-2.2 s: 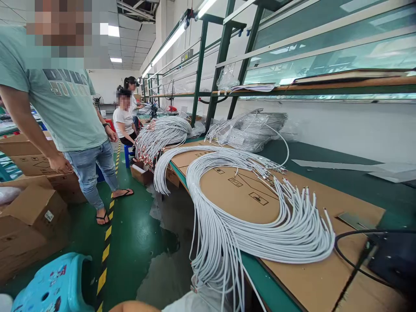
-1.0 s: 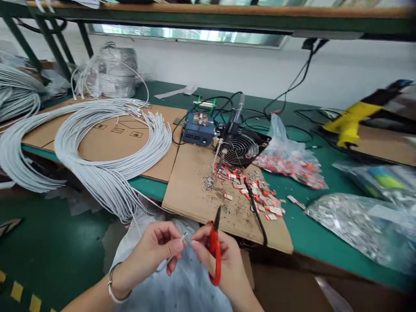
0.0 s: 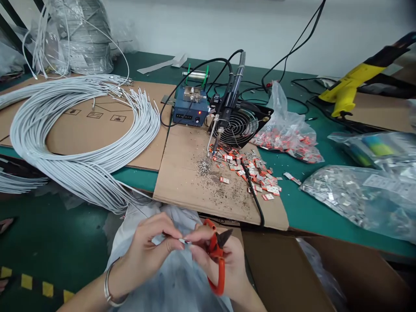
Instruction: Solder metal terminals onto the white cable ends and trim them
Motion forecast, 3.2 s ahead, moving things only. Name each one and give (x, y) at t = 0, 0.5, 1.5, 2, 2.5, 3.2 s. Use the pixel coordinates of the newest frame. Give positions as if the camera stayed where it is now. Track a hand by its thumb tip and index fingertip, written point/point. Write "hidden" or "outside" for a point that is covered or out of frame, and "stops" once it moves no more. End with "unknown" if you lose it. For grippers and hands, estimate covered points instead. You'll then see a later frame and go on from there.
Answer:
orange-handled scissors: (217, 253) (224, 253) (221, 235) (253, 248) (220, 277) (227, 287)
single white cable: (182, 241) (189, 245) (190, 236) (186, 235) (187, 233) (188, 242)
left hand: (180, 240)/(182, 244) (185, 245)/(186, 246) (199, 241)/(184, 243) (192, 236)/(195, 237) (190, 234)/(193, 233) (188, 241)/(195, 241)
right hand: (189, 248)/(185, 243) (197, 247)/(191, 249) (194, 234)/(193, 237) (263, 273)/(221, 253) (233, 300)/(219, 311) outside

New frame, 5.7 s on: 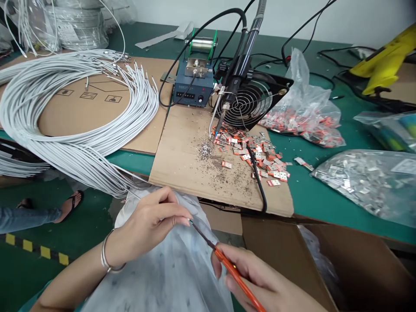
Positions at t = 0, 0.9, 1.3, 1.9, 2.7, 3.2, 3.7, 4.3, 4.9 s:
orange-handled scissors: (225, 262) (230, 238) (231, 233) (210, 238) (205, 239) (210, 239) (219, 235) (216, 240) (205, 220)
single white cable: (188, 221) (193, 224) (193, 223) (187, 233) (179, 228) (178, 222) (182, 218) (184, 225) (172, 223)
left hand: (183, 215)/(192, 217) (195, 225)/(193, 227) (195, 224)/(195, 224) (180, 229)/(186, 233) (175, 220)/(174, 227) (178, 227)/(174, 216) (183, 218)/(179, 220) (186, 221)/(180, 226) (172, 221)/(170, 232)
right hand: (216, 267)/(222, 281) (198, 227)/(194, 227) (197, 225)/(197, 229) (185, 239)/(190, 242) (180, 232)/(184, 235) (181, 224)/(184, 229) (189, 222)/(189, 218) (191, 226)/(184, 229) (186, 216)/(178, 223)

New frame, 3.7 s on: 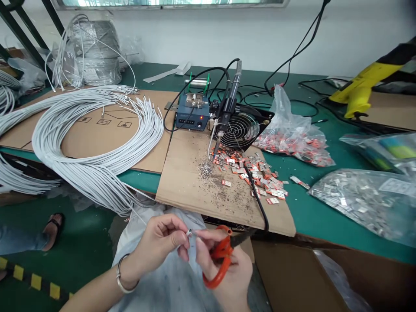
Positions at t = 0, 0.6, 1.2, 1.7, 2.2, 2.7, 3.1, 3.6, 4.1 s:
orange-handled scissors: (223, 251) (220, 257) (210, 237) (206, 258) (190, 265) (196, 273) (193, 270) (195, 267) hidden
single white cable: (188, 234) (190, 242) (179, 240) (159, 237) (162, 237) (167, 241) (167, 236) (166, 233) (169, 236)
left hand: (189, 233)/(185, 237) (192, 236)/(186, 244) (180, 236)/(178, 249) (157, 234)/(163, 236) (162, 234)/(163, 238) (167, 239)/(167, 243) (167, 233)/(168, 238) (166, 229)/(163, 238) (171, 234)/(168, 240)
right hand: (195, 239)/(194, 235) (196, 243)/(190, 246) (192, 232)/(185, 240) (200, 279)/(197, 245) (199, 294)/(188, 274) (187, 286)/(188, 287) (183, 282)/(188, 284) (189, 293)/(183, 270) unknown

